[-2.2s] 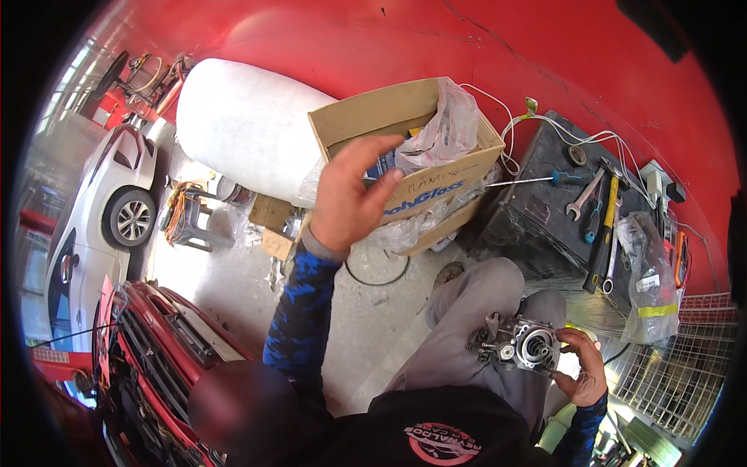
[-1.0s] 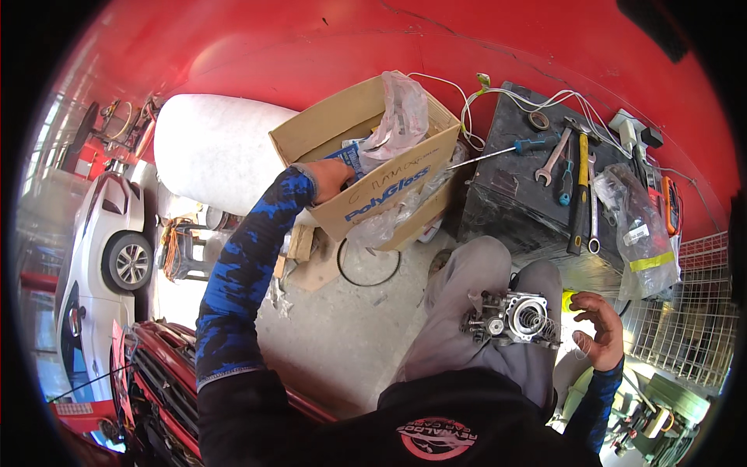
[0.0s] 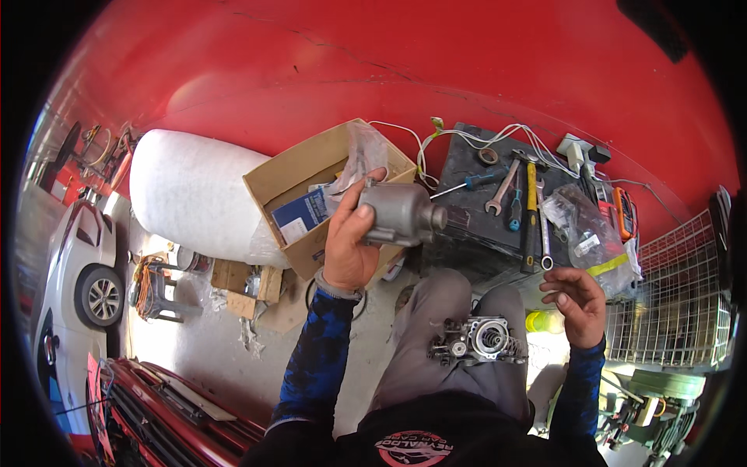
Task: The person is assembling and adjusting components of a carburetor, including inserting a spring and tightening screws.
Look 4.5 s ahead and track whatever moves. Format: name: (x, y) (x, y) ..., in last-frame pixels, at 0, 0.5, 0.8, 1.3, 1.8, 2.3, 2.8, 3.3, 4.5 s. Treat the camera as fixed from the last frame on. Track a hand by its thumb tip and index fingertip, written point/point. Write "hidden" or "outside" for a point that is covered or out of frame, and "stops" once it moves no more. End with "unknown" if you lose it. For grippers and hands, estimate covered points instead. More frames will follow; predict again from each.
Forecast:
gray domed carburetor cover: (399, 214) (522, 278) (530, 278) (533, 261) (495, 264) (462, 241) (406, 212) (434, 243) hidden
left hand: (363, 206)/(387, 175) (515, 308)/(511, 229) (520, 313)/(517, 231) (519, 303)/(516, 235) (486, 253)/(488, 229) (446, 227)/(471, 221) (388, 199)/(411, 190) (418, 227)/(436, 213) (510, 263)/(511, 266)
right hand: (559, 300)/(557, 273) (557, 293)/(528, 243) (563, 292)/(528, 247) (561, 268)/(525, 249) (512, 288)/(507, 239) (556, 317)/(568, 296) (582, 402)/(583, 402) (560, 418)/(562, 417) (492, 436)/(486, 442)

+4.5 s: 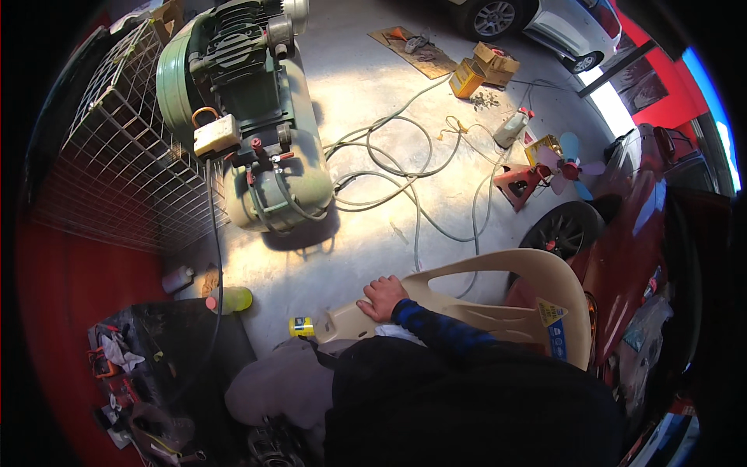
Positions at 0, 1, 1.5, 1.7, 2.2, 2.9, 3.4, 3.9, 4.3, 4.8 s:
gray domed carburetor cover: hidden hidden outside outside outside outside outside outside outside (181, 457)
left hand: outside/(226, 457) outside/(227, 456) outside outside outside outside outside outside outside outside
right hand: (360, 303)/(372, 296) (360, 303)/(371, 296) (366, 302)/(375, 295) (369, 293)/(377, 287) (344, 287)/(353, 282) outside outside outside outside (178, 456)/(173, 457)

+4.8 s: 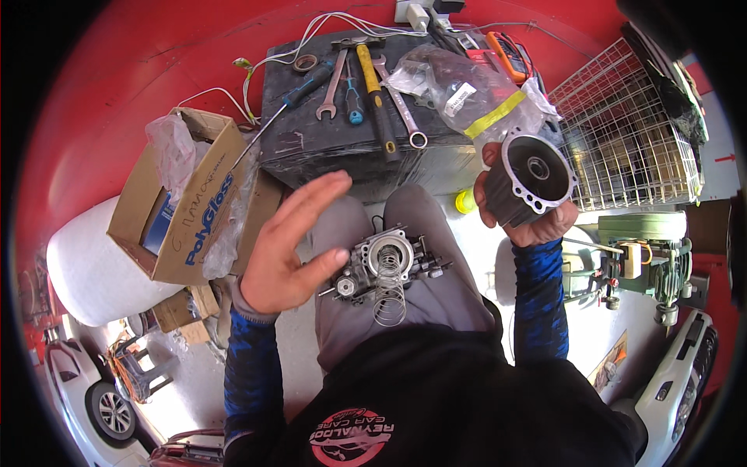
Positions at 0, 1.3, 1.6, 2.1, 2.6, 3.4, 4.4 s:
gray domed carburetor cover: (529, 179) (479, 223) (453, 229) (439, 213) (430, 190) (402, 206) (409, 201)
long coil spring: (390, 293) (426, 241) (411, 245) (415, 224) (420, 204) hidden (410, 209)
left hand: (341, 251)/(341, 179) (429, 262)/(424, 221) (426, 261)/(417, 223) (421, 251)/(417, 223) (419, 237)/(405, 217) (384, 259)/(365, 188) (390, 255)/(371, 197)
right hand: (566, 206)/(499, 140) (518, 210)/(480, 173) (468, 236)/(458, 188) (454, 193)/(445, 174) (451, 145)/(425, 167) (408, 196)/(402, 172) (419, 154)/(398, 180)

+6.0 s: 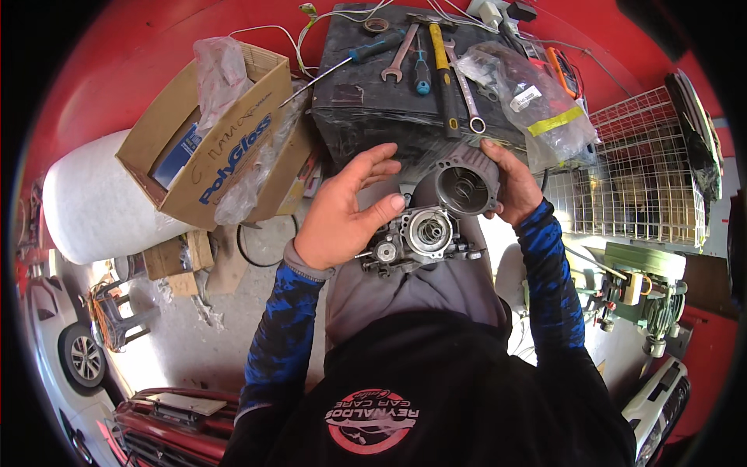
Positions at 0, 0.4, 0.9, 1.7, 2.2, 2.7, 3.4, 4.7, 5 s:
metal carburetor body: (418, 239) (434, 246) (411, 244) (403, 247) (406, 247) (416, 250) (433, 235) (449, 234) (449, 234)
gray domed carburetor cover: (466, 183) (462, 197) (449, 230) (432, 235) (435, 239) (439, 246) (442, 246) (454, 229) (454, 229)
clear plastic bag with yellow tape: (531, 103) (531, 103) (531, 103) (531, 103) (531, 103) (531, 103) (531, 103) (492, 87) (483, 87)
left hand: (405, 204)/(393, 148) (431, 238)/(423, 207) (400, 246)/(405, 202) (392, 245)/(397, 197) (404, 275)/(408, 206) (405, 280)/(408, 218) (425, 272)/(426, 218) (507, 147)/(509, 108) (500, 153)/(507, 120)
right hand: (486, 141)/(458, 157) (472, 193)/(476, 163) (445, 260)/(462, 194) (435, 273)/(453, 207) (433, 272)/(460, 221) (433, 274)/(447, 219) (437, 273)/(449, 213) (522, 157)/(511, 125) (531, 97)/(522, 80)

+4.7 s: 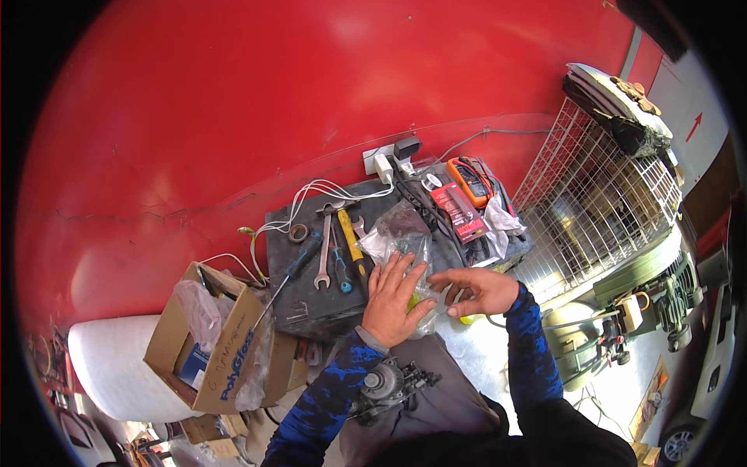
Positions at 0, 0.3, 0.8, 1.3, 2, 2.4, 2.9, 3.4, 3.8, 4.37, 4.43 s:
clear plastic bag with yellow tape: (403, 251) (402, 247) (384, 248) (380, 250) (383, 248) (379, 248) (376, 252) (380, 251) (382, 255) (389, 262) (393, 262)
left hand: (431, 301)/(421, 266) (431, 305)/(425, 274) (432, 309)/(427, 270) (425, 313)/(418, 272) (423, 310)/(412, 275) (417, 308)/(401, 275) (418, 316)/(408, 280) (407, 309)/(395, 282) (402, 307)/(390, 281) (401, 300)/(391, 274) (399, 300)/(388, 274)
right hand: (447, 303)/(431, 277) (445, 231)/(433, 219) (409, 234)/(395, 219) (418, 220)/(416, 205) (423, 208)/(415, 201) (407, 204)/(410, 200) (407, 198)/(410, 194) (399, 192)/(399, 193) (402, 206)/(401, 202) (402, 194)/(402, 186) (401, 195)/(403, 187)

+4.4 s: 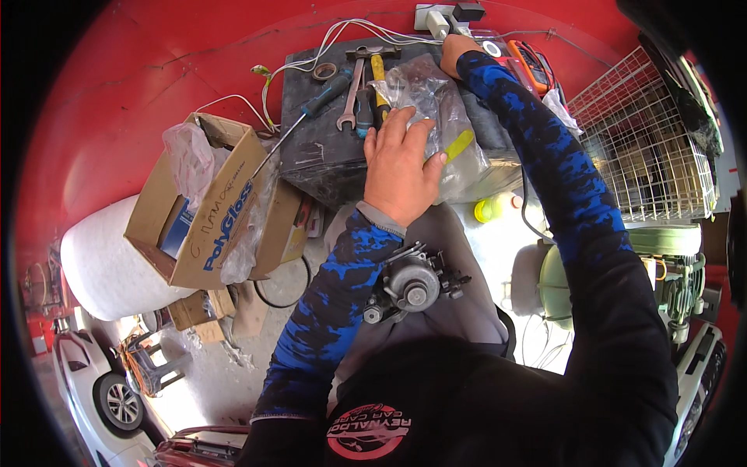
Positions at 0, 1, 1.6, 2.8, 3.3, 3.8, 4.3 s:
clear plastic bag with yellow tape: (432, 114) (448, 120) stops
small metal screws: hidden (505, 106) (431, 249) (424, 259) (419, 259) (427, 261) (430, 267)
left hand: (432, 159)/(425, 125) (421, 150)/(426, 130) (417, 238)/(416, 240) (404, 325)/(397, 272) stops
right hand: (442, 59)/(444, 54) (502, 106)/(499, 101) (446, 257)/(435, 241) (426, 261)/(431, 259) (423, 260)/(427, 259) (433, 266)/(431, 257) (439, 269)/(434, 265)

